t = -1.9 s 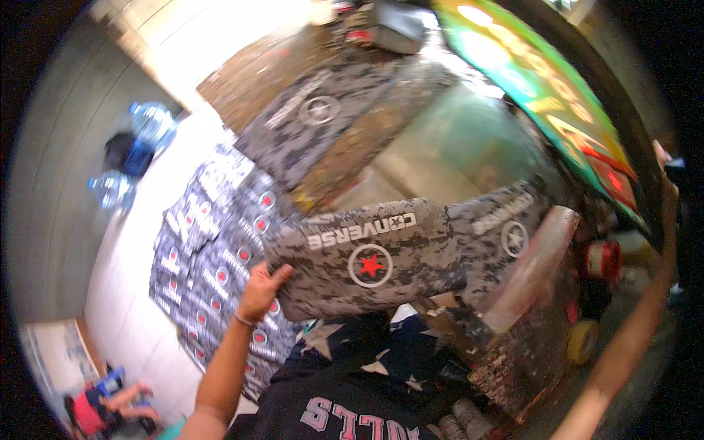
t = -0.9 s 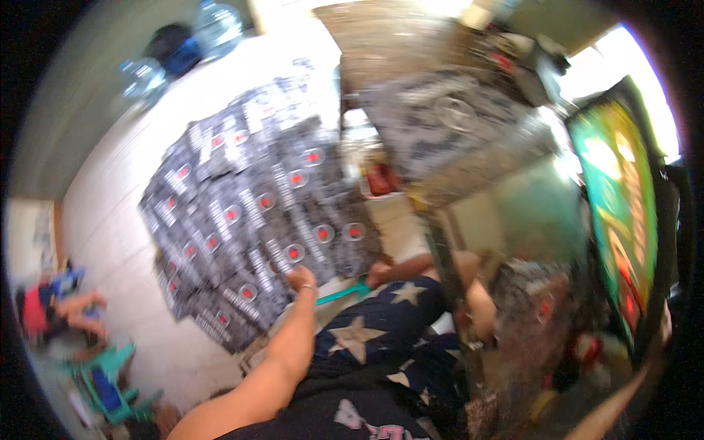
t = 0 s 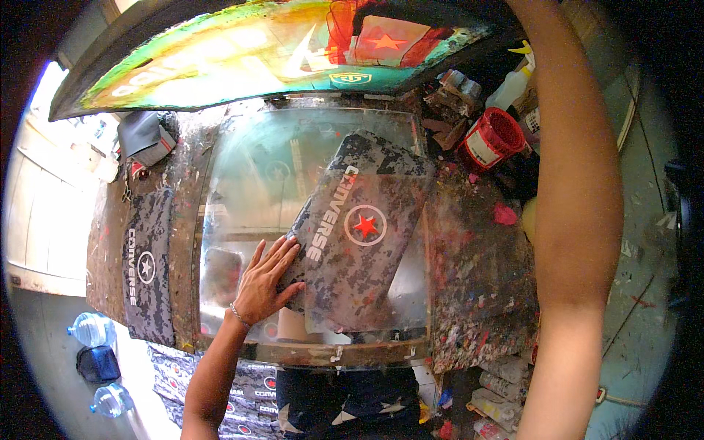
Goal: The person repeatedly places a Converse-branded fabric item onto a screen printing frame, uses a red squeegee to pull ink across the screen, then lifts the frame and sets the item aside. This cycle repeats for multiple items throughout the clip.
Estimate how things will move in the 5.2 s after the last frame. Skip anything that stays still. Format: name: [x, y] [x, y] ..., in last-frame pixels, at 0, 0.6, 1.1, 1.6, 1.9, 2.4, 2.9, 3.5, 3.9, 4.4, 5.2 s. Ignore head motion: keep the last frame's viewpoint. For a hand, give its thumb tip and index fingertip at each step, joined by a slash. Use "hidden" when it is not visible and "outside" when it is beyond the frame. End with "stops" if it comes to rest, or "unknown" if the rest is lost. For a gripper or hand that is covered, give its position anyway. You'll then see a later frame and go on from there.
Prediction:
camouflage Converse fabric piece: [361, 229] [362, 230] [362, 230] [362, 228] [362, 228] [362, 228] [337, 316] stops
screen printing frame: [292, 53] [288, 54] [288, 55] [287, 56] [289, 56] [287, 57] [286, 58] [280, 191] [288, 195] stops
left hand: [302, 284]/[296, 243] [299, 283]/[297, 243] [305, 288]/[317, 257] [304, 284]/[312, 249] [303, 284]/[310, 249] [303, 284]/[308, 249] [311, 277]/[309, 242] [297, 292]/[279, 269] [302, 308]/[289, 285] stops

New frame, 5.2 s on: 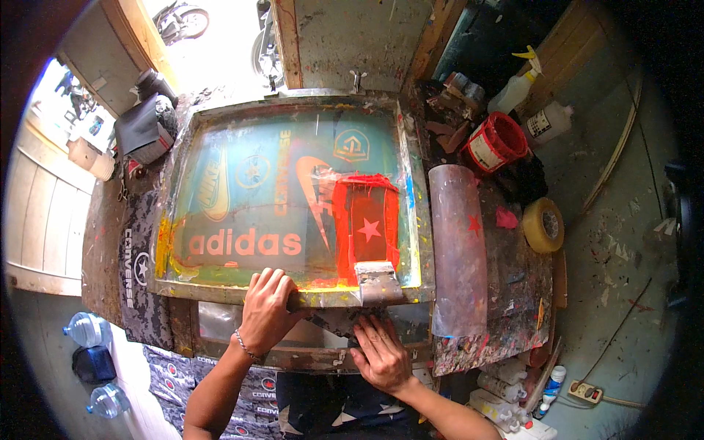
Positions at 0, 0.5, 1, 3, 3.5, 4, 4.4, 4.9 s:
camouflage Converse fabric piece: [343, 322] [346, 325] [346, 325] [262, 373] [254, 408] [251, 398] hidden hidden
screen printing frame: [290, 198] [287, 196] [284, 197] hidden hidden [293, 73] [250, 64] [296, 45]
small squeegee: [378, 282] [375, 279] [369, 269] hidden hidden hidden hidden hidden
clear plastic sheet with red star: [459, 251] [459, 251] [459, 251] [459, 251] [459, 251] [459, 251] [391, 251] [395, 249]
left hand: [306, 314]/[293, 291] [305, 310]/[291, 288] [309, 310]/[293, 287] [220, 406]/[221, 401] [285, 419]/[284, 424] [242, 400]/[243, 404] [302, 299]/[300, 266] [309, 290]/[298, 243]
right hand: [356, 349]/[357, 326] [376, 314]/[375, 286] [380, 267]/[378, 256] unknown

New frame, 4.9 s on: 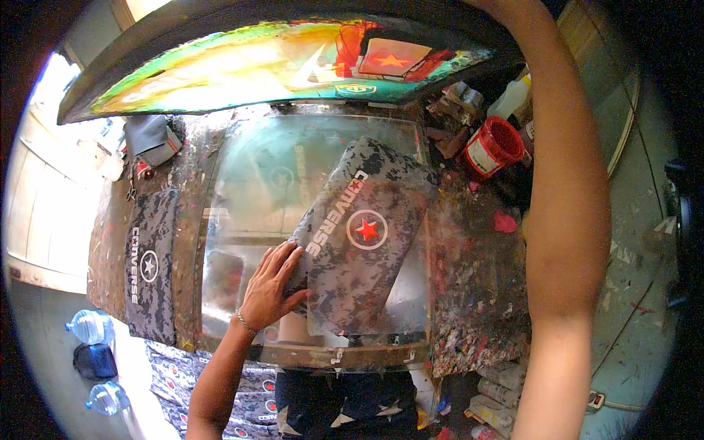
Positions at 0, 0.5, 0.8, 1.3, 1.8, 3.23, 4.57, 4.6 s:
camouflage Converse fabric piece: [362, 232] [363, 235] [363, 235] [364, 233] [363, 233] [346, 322] [341, 328] [340, 328]
screen printing frame: [295, 60] [293, 61] [291, 59] [291, 62] [292, 63] [290, 198] stops
left hand: [308, 293]/[300, 248] [306, 292]/[301, 249] [308, 296]/[321, 266] [309, 293]/[316, 257] [314, 295]/[314, 257] [314, 312]/[295, 288] stops
right hand: outside outside outside outside outside [376, 308]/[373, 281] [350, 360]/[355, 331] [350, 360]/[355, 331]

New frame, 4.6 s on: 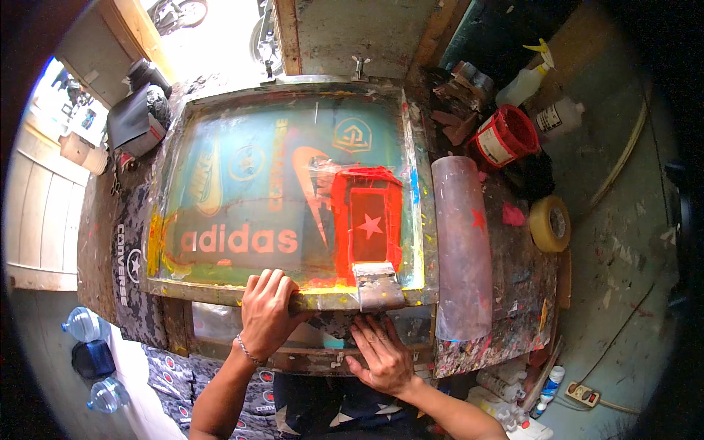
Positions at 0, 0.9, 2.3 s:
small squeegee: [377, 286] [374, 220] [370, 261]
right hand: [350, 357]/[355, 328] [396, 227]/[379, 211] [368, 280]/[380, 263]

